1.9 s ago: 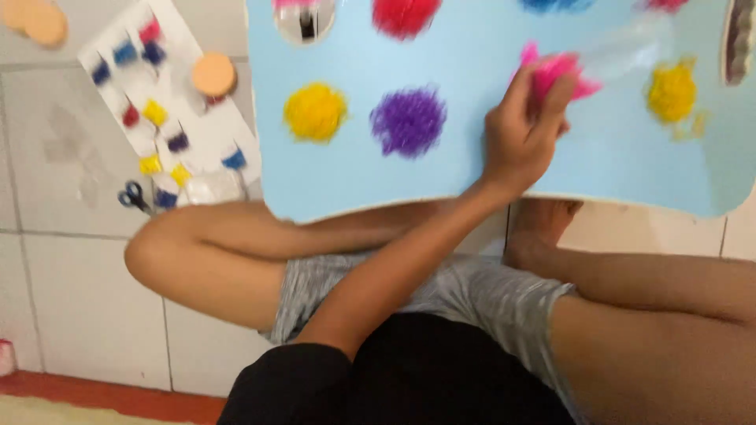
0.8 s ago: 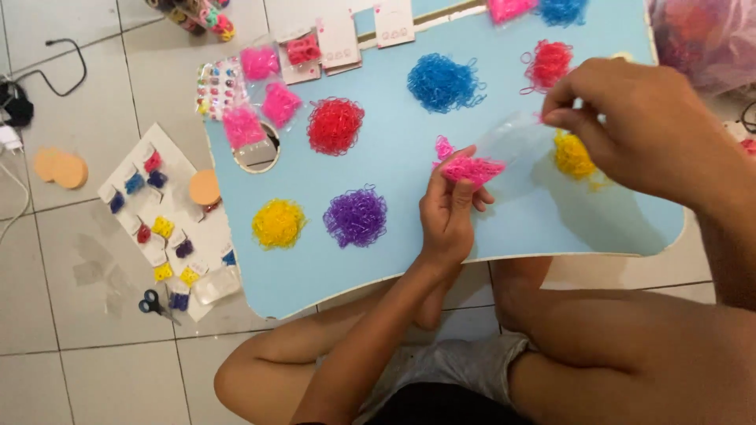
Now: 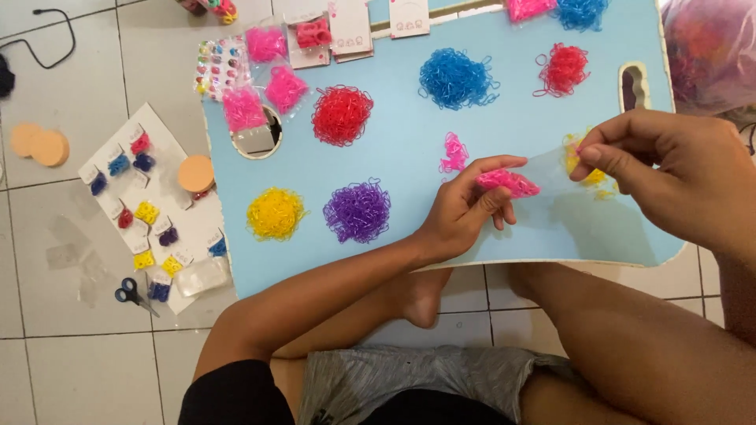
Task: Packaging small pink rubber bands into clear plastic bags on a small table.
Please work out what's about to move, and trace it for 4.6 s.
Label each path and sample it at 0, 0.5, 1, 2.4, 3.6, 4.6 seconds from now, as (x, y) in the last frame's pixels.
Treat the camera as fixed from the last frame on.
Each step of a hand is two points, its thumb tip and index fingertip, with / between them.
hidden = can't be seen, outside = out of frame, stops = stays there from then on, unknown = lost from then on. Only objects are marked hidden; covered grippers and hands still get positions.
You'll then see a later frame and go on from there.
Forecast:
clear plastic bag of pink rubber bands: (523, 179) (518, 169) (503, 171) (494, 207) (456, 144) (454, 143)
pinch of pink rubber bands: (578, 155) (568, 136) hidden hidden hidden hidden
left hand: (506, 187)/(520, 164) (498, 183)/(506, 151) (488, 179)/(504, 146) (477, 222)/(499, 197) (435, 162)/(446, 135) (436, 153)/(449, 132)
right hand: (583, 146)/(580, 156) (576, 137)/(571, 155) (533, 171)/(521, 161) (514, 139)/(496, 111) (502, 154)/(503, 149) (503, 156)/(505, 151)

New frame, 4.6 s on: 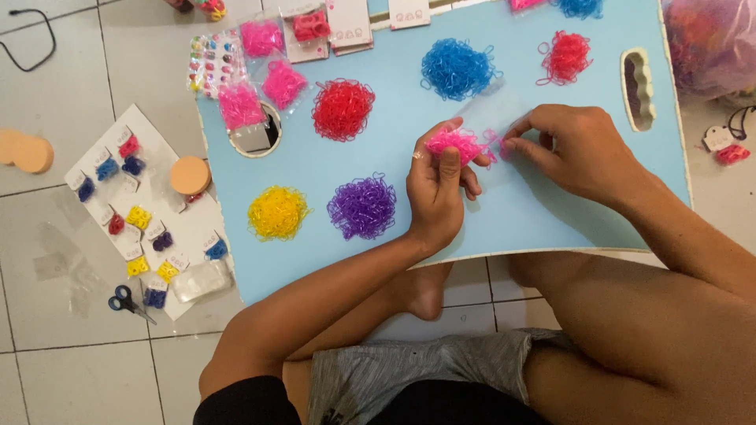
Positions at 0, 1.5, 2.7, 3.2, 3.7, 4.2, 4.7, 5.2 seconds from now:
clear plastic bag of pink rubber bands: (465, 135) (472, 135) (493, 152) (484, 154) (485, 149) (490, 148) (487, 150) (484, 152)
pinch of pink rubber bands: (502, 144) (539, 101) hidden hidden hidden hidden hidden hidden
left hand: (448, 146)/(459, 123) (446, 144)/(462, 121) (474, 150)/(510, 153) (469, 146)/(496, 164) (469, 140)/(496, 157) (465, 142)/(500, 157) (470, 141)/(504, 164) (472, 142)/(507, 162)
right hand: (511, 147)/(513, 141) (541, 102)/(544, 100) (538, 148)/(504, 137) (524, 194)/(484, 164) (531, 170)/(508, 159) (526, 183)/(509, 159) (523, 181)/(503, 153) (515, 189)/(493, 161)

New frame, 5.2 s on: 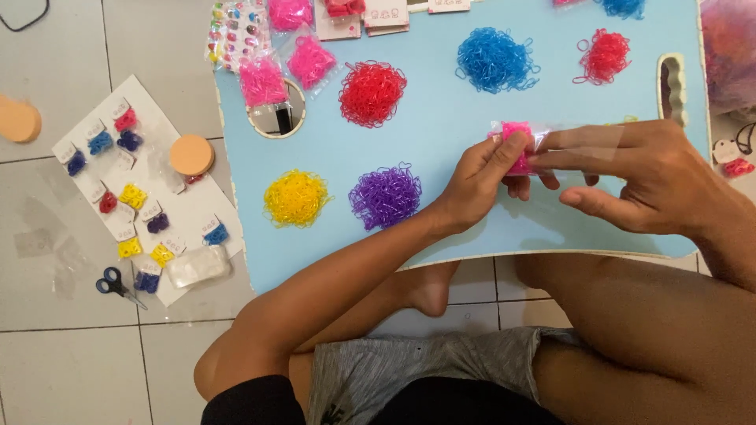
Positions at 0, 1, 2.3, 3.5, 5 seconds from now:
clear plastic bag of pink rubber bands: (529, 148) (465, 59) (530, 131) (472, 81) (496, 100)
pinch of pink rubber bands: hidden (529, 135) (593, 102) hidden hidden
pinch of pink rubber bands: hidden hidden hidden (525, 144) (563, 116)
left hand: (518, 137)/(548, 160) (446, 69)/(481, 58) (510, 134)/(533, 119) (454, 92)/(481, 71) (476, 106)/(507, 95)
right hand: (564, 187)/(540, 157) (538, 130)/(538, 124) (596, 100)/(613, 90) (535, 169)/(540, 120) (570, 112)/(576, 115)

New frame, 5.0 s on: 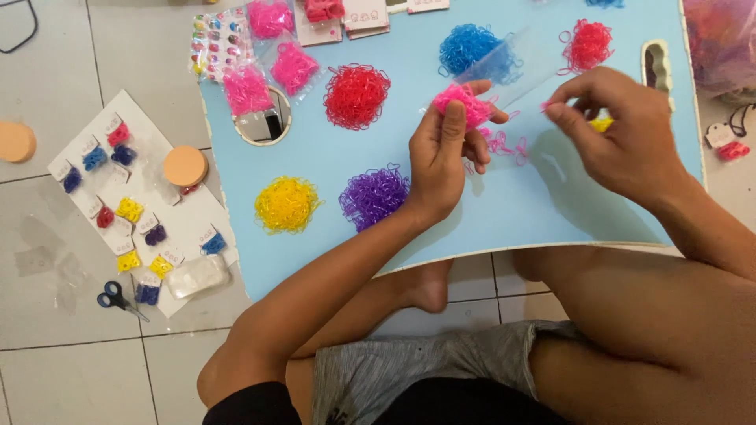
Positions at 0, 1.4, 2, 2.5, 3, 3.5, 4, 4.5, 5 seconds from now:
clear plastic bag of pink rubber bands: (476, 96) (514, 121) (519, 122) (521, 129) (523, 128) (524, 133) (527, 132) (526, 133) (511, 116)
pinch of pink rubber bands: (547, 107) (576, 92) hidden hidden hidden hidden hidden hidden hidden
left hand: (456, 102)/(488, 89) (489, 118)/(523, 111) (492, 122)/(526, 114) (504, 129)/(534, 127) (500, 129)/(534, 131) (502, 132)/(533, 136) (503, 131)/(533, 137) (504, 132)/(532, 142) (484, 118)/(526, 119)
right hand: (554, 103)/(559, 106) (575, 92)/(583, 92) (576, 128)/(531, 121) (592, 112)/(540, 112) (529, 135)/(525, 116) (526, 149)/(537, 139) (528, 143)/(545, 165) (534, 148)/(541, 163) (535, 147)/(535, 148)

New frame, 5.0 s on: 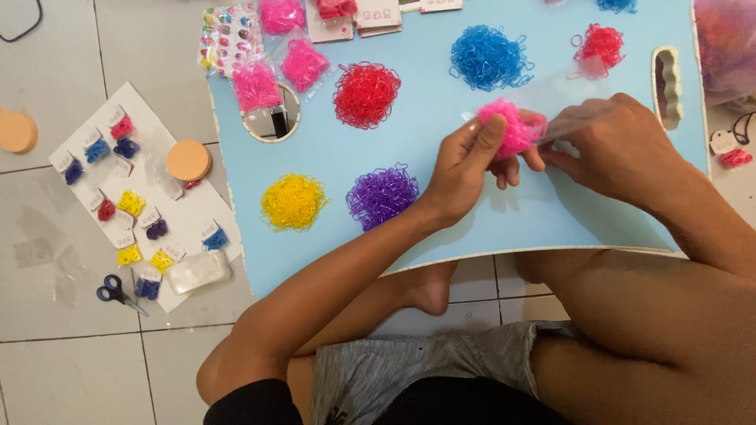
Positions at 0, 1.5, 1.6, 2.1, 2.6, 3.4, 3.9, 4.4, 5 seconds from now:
clear plastic bag of pink rubber bands: (523, 120) (490, 92) (495, 98) (501, 100) (506, 104) (508, 105) (520, 112) stops
pinch of pink rubber bands: hidden hidden hidden hidden hidden (565, 93) (595, 80) (583, 84) hidden
left hand: (497, 121)/(538, 123) (467, 95)/(508, 95) (471, 98)/(512, 98) (476, 100)/(517, 100) (482, 103)/(520, 106) (488, 110)/(517, 100) (496, 113)/(527, 108) stops
right hand: (543, 151)/(543, 152) (511, 129)/(526, 139) (514, 125)/(529, 139) (511, 128)/(521, 144) (516, 134)/(518, 135) (563, 84)/(571, 81) (596, 68)/(605, 67) (580, 80)/(604, 77) (629, 99)/(579, 116)

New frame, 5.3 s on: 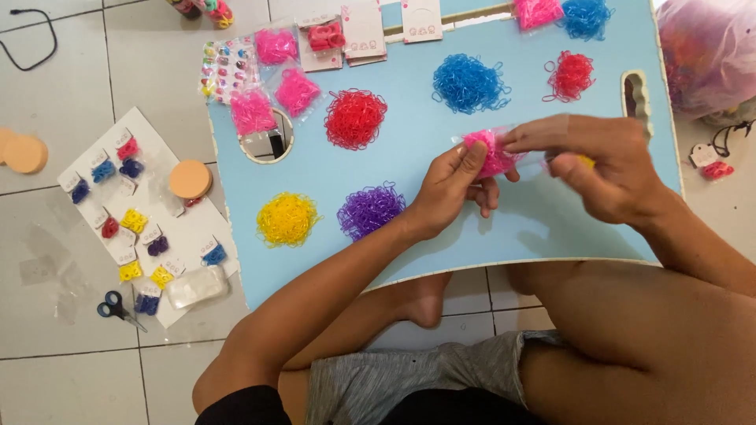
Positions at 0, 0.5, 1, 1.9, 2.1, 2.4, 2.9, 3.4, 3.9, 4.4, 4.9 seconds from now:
clear plastic bag of pink rubber bands: (503, 150) (454, 105) (464, 111) (474, 117) (482, 124) (492, 133) (496, 137) (501, 143) (499, 144) (497, 152) (473, 120)
pinch of pink rubber bands: hidden (503, 151) (512, 149) (519, 138) (571, 99) (561, 105) (519, 142) hidden hidden hidden hidden
left hand: (482, 146)/(510, 159) (431, 105)/(469, 100) (440, 109)/(475, 106) (453, 121)/(485, 115) (461, 128)/(490, 121) (469, 136)/(498, 129) (470, 134)/(502, 129) (479, 140)/(509, 133) (482, 142)/(508, 138) (487, 147)/(509, 150) (449, 122)/(483, 109)
right hand: (559, 158)/(515, 151) (563, 137)/(564, 124) (521, 150)/(521, 142) (525, 137)/(525, 137) (574, 91)/(579, 94) (562, 100)/(570, 105) (579, 112)/(542, 115) (556, 117)/(537, 127) (539, 136)/(520, 136) (526, 168)/(505, 143) (508, 202)/(506, 135)

